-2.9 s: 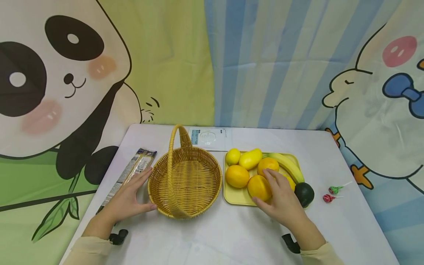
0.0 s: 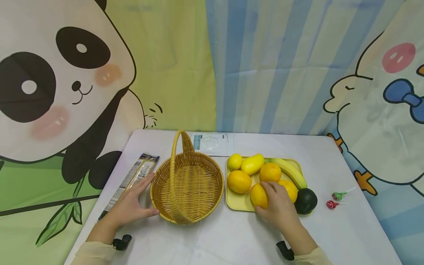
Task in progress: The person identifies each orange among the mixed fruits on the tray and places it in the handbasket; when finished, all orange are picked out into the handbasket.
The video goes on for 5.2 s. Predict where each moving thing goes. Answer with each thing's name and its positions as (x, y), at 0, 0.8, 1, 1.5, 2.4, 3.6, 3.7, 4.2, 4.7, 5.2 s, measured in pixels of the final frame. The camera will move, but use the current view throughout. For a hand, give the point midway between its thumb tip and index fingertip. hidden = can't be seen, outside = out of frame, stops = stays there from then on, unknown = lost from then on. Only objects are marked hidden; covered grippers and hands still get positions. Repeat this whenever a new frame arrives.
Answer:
orange: (261, 196) (263, 196) (263, 193) (262, 191) (257, 186) (244, 177) (243, 177) (234, 173) (224, 170) (216, 169)
right hand: (257, 196) (259, 194) (259, 193) (259, 190) (254, 185) (240, 177) (239, 176) (230, 173) (220, 170) (213, 168)

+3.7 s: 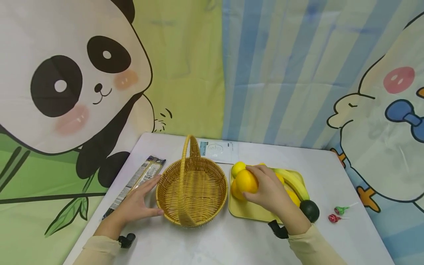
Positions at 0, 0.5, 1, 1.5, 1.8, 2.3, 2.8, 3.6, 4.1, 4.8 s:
orange: (247, 182) (238, 177) (229, 174) (222, 172) (217, 171) (205, 171) (195, 173) (183, 178) (179, 181) (174, 185)
right hand: (243, 181) (235, 177) (225, 173) (218, 171) (214, 171) (201, 172) (189, 174) (183, 181) (175, 181) (170, 187)

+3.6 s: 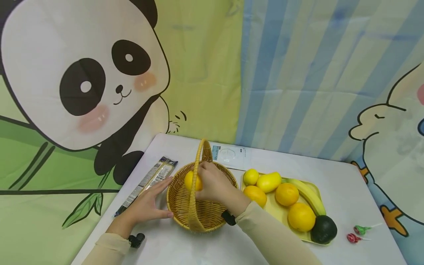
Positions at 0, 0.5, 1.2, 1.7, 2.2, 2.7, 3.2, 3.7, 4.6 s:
orange: (194, 181) (190, 184) (184, 188) (182, 190) (182, 191) (186, 196) stops
right hand: (194, 184) (187, 184) (181, 189) (179, 191) (178, 192) (175, 190) (181, 183) (196, 173) (233, 157)

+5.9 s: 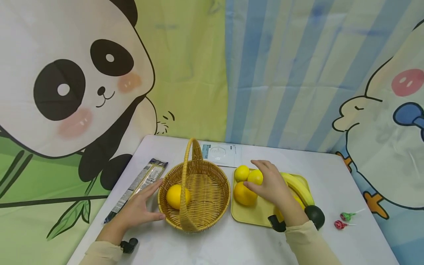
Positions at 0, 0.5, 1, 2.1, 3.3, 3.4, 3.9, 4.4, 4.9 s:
right hand: (246, 173) (244, 183) (244, 189) (243, 193) (244, 197) (244, 197) (246, 197) (248, 193) (248, 187)

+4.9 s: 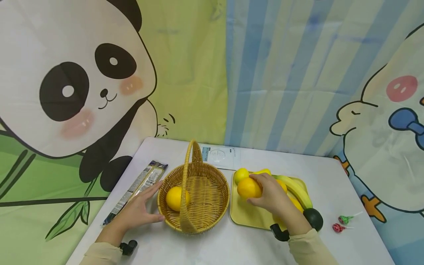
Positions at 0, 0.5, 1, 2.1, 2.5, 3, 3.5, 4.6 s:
orange: (249, 189) (246, 183) (240, 179) (219, 169) (211, 169) (200, 169) (194, 172) (186, 179)
right hand: (247, 189) (244, 183) (238, 179) (217, 169) (209, 169) (198, 170) (192, 173) (187, 180)

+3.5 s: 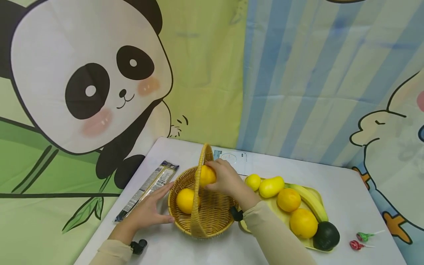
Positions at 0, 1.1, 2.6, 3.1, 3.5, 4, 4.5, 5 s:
orange: (205, 175) (197, 181) (197, 184) (201, 181) stops
right hand: (203, 176) (197, 182) (197, 185) (198, 180) (201, 177) (215, 172) (241, 170) (270, 178)

